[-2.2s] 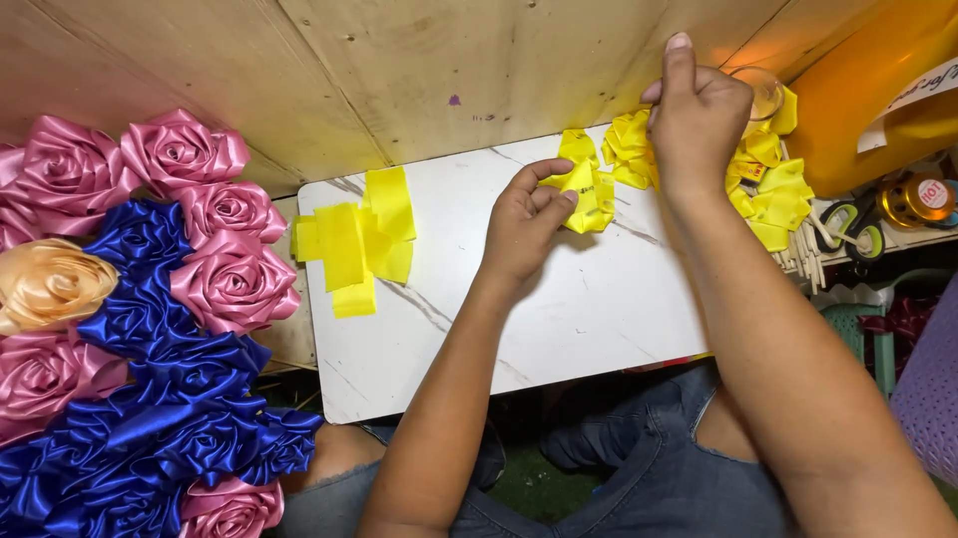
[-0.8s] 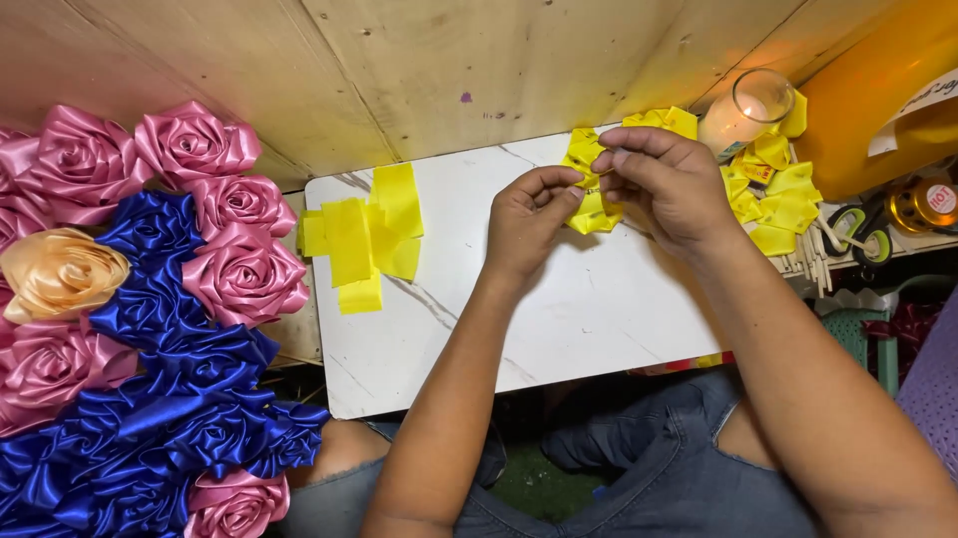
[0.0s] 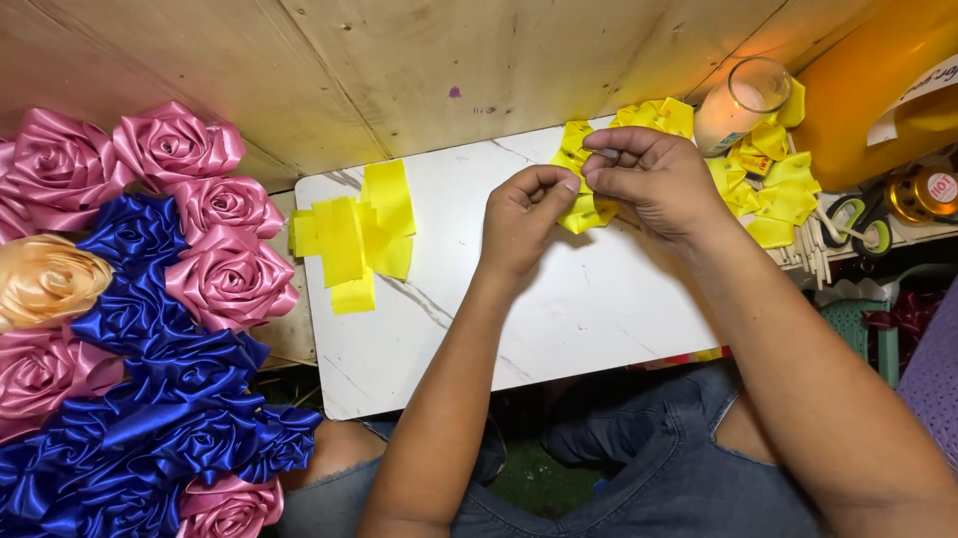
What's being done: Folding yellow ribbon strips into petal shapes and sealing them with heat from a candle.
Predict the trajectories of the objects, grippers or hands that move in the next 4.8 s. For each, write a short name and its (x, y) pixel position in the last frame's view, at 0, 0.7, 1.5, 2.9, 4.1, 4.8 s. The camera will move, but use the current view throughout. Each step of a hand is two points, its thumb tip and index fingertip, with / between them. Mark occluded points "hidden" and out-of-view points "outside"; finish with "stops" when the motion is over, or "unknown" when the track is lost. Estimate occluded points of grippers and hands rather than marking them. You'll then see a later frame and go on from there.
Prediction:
small wooden stick with charred tip: hidden hidden (617, 144) (615, 128) (685, 101) (664, 113)
left hand: (572, 183)/(575, 178) (566, 183)/(563, 168) (568, 178)/(578, 176) (570, 180)/(575, 175) (478, 166)/(494, 147) (412, 204)/(421, 186)
right hand: (587, 186)/(590, 143) (588, 181)/(593, 137) (587, 185)/(604, 117) (580, 178)/(602, 109) (669, 116)/(675, 79) (671, 114)/(670, 100)

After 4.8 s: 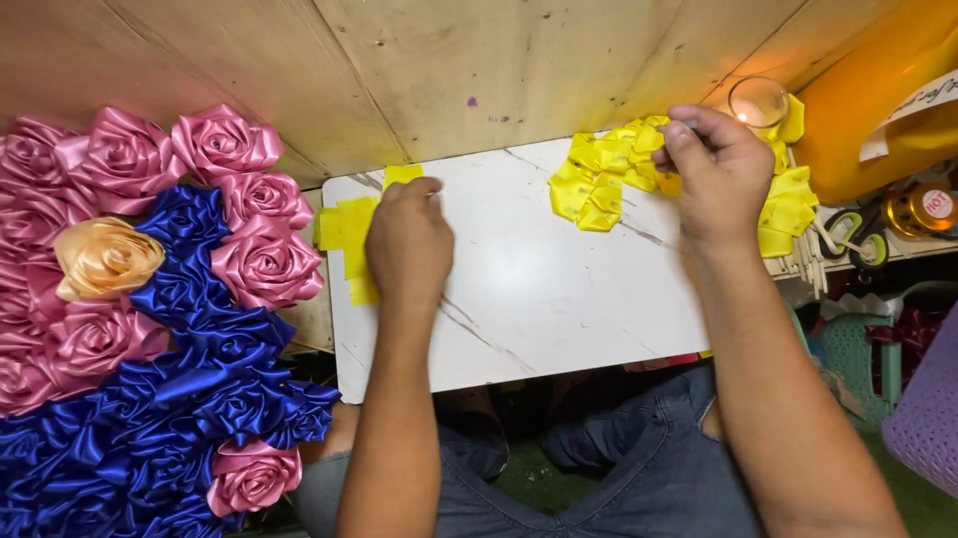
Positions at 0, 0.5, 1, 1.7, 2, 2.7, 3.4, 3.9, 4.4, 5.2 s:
yellow ribbon strip: (401, 176) (431, 172) (470, 144) (489, 157) (493, 171) (544, 190) (552, 160) (568, 144) (540, 161) (552, 174)
small wooden stick with charred tip: (668, 124) (797, 85) (773, 104) (764, 105) (764, 104) (796, 75) (782, 79) (685, 128) (648, 151) (581, 195)
left hand: (429, 202)/(438, 187) (423, 194)/(420, 192) (431, 167)/(429, 165) (447, 165)/(473, 149) (492, 186)/(468, 177) (527, 196)/(527, 193) (516, 195)/(527, 164) (528, 194)/(536, 158) (538, 186)/(492, 128) (533, 201)/(531, 176)
right hand: (674, 125)/(674, 113) (820, 88)/(813, 72) (792, 105)/(789, 89) (791, 104)/(787, 88) (789, 105)/(785, 90) (820, 79)/(818, 68) (799, 86)/(798, 84) (706, 135)/(702, 127) (661, 158)/(661, 138) (588, 202)/(585, 183)

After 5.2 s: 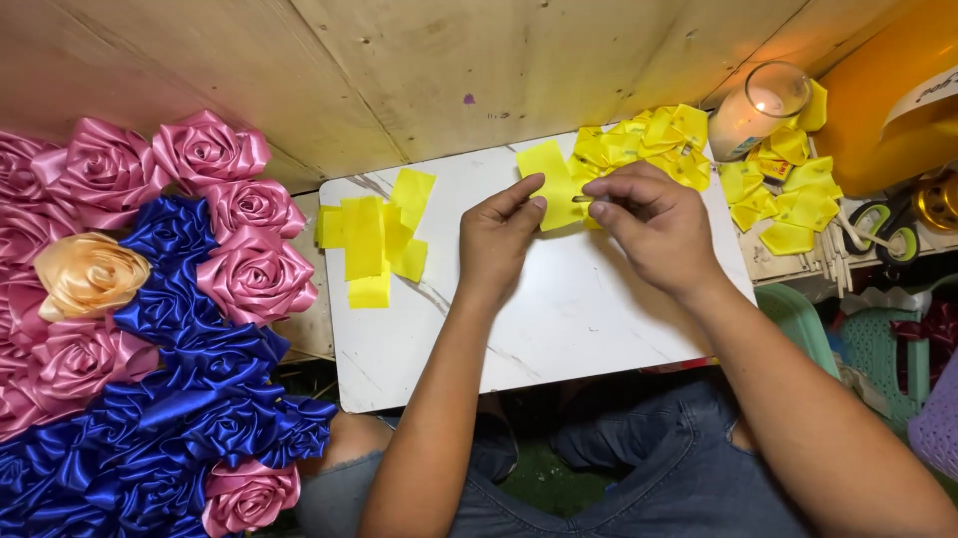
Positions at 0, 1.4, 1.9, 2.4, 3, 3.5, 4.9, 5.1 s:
yellow ribbon strip: (552, 184) (538, 168) (536, 172) (536, 176) (526, 177) (525, 184) (540, 182) (543, 181)
small wooden stick with charred tip: (585, 199) (554, 223) (656, 154) (590, 175) (569, 182) (571, 177) (607, 133) (613, 128)
left hand: (536, 205)/(534, 178) (538, 208)/(532, 173) (532, 197)/(529, 171) (526, 198)/(518, 171) (530, 194)/(520, 179) (529, 196)/(509, 175) (557, 205)/(500, 163) (556, 204)/(498, 164)
right hand: (593, 206)/(590, 186) (569, 224)/(558, 218) (674, 158)/(678, 151) (586, 210)/(574, 180) (558, 212)/(553, 198) (552, 213)/(555, 196) (569, 194)/(597, 150) (568, 194)/(600, 139)

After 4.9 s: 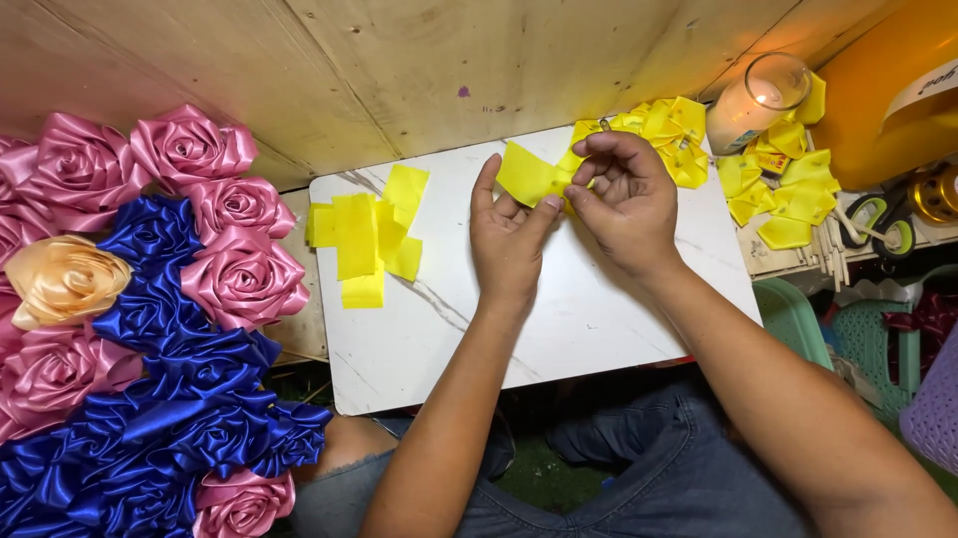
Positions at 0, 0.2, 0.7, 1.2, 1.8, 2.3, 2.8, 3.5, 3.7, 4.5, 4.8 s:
yellow ribbon strip: (536, 176) (539, 175) (531, 177) (533, 178) (531, 191) (527, 192) (521, 180) (552, 213) stops
small wooden stick with charred tip: (605, 126) (611, 120) (611, 116) hidden hidden hidden hidden (570, 183) stops
left hand: (554, 200)/(495, 158) (553, 198)/(493, 158) (546, 196)/(489, 160) (547, 196)/(489, 157) (551, 202)/(483, 157) (541, 196)/(488, 159) (496, 182)/(502, 172) (544, 191)/(539, 172) (547, 192)/(531, 164) (546, 193)/(546, 175) (546, 193)/(546, 175)
right hand: (566, 189)/(594, 143) (565, 188)/(597, 132) (567, 187)/(600, 127) (565, 191)/(604, 125) (560, 198)/(595, 128) (560, 199)/(598, 139) (601, 164)/(627, 123) (571, 190)/(578, 168) (570, 188)/(576, 173) (576, 180)/(582, 170) (574, 184)/(580, 179)

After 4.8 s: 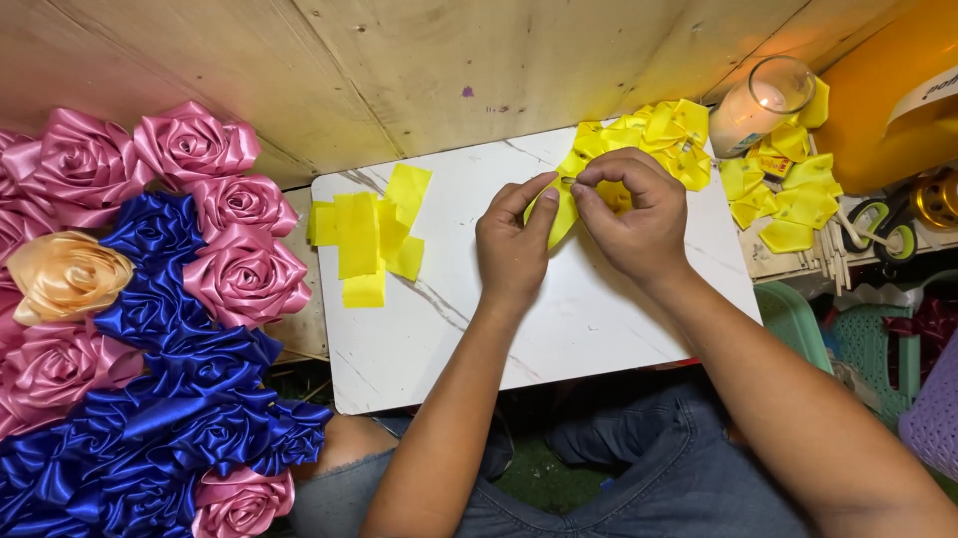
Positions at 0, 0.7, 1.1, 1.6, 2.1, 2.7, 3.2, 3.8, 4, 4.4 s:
left hand: (549, 194)/(549, 176) (549, 194)/(552, 178) (545, 187)/(548, 173) (553, 195)/(556, 176) (548, 200)/(561, 187) (557, 193)/(555, 180) (555, 192)/(550, 177) (550, 193)/(536, 164) (493, 174)/(530, 160) (558, 191)/(558, 183)
right hand: (578, 185)/(584, 180) (649, 128)/(656, 125) (631, 155)/(622, 140) (591, 190)/(589, 168) (578, 188)/(582, 169) (574, 194)/(581, 169) (575, 195)/(582, 162) (576, 202)/(586, 142) (578, 203)/(587, 140) (585, 189)/(600, 135)

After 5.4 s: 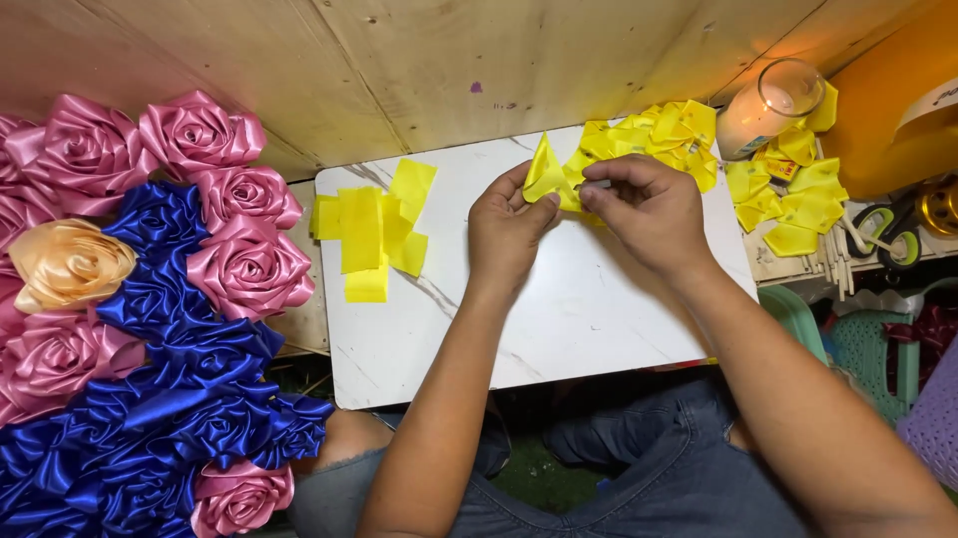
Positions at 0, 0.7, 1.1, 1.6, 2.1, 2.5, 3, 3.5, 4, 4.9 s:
small wooden stick with charred tip: (593, 184) (565, 189) (575, 181) (590, 171) (605, 159) hidden hidden hidden hidden hidden
left hand: (557, 199)/(537, 165) (556, 197)/(537, 163) (557, 199)/(537, 163) (553, 193)/(530, 158) (552, 193)/(528, 156) (555, 196)/(531, 153) (558, 197)/(529, 147) (559, 193)/(537, 150) stops
right hand: (589, 192)/(591, 171) (570, 194)/(574, 184) (580, 189)/(583, 186) (670, 134)/(676, 129) (598, 190)/(580, 172) (576, 202)/(565, 214) (564, 202)/(586, 161) (569, 194)/(592, 160) (568, 196)/(589, 165) (582, 184)/(598, 155)

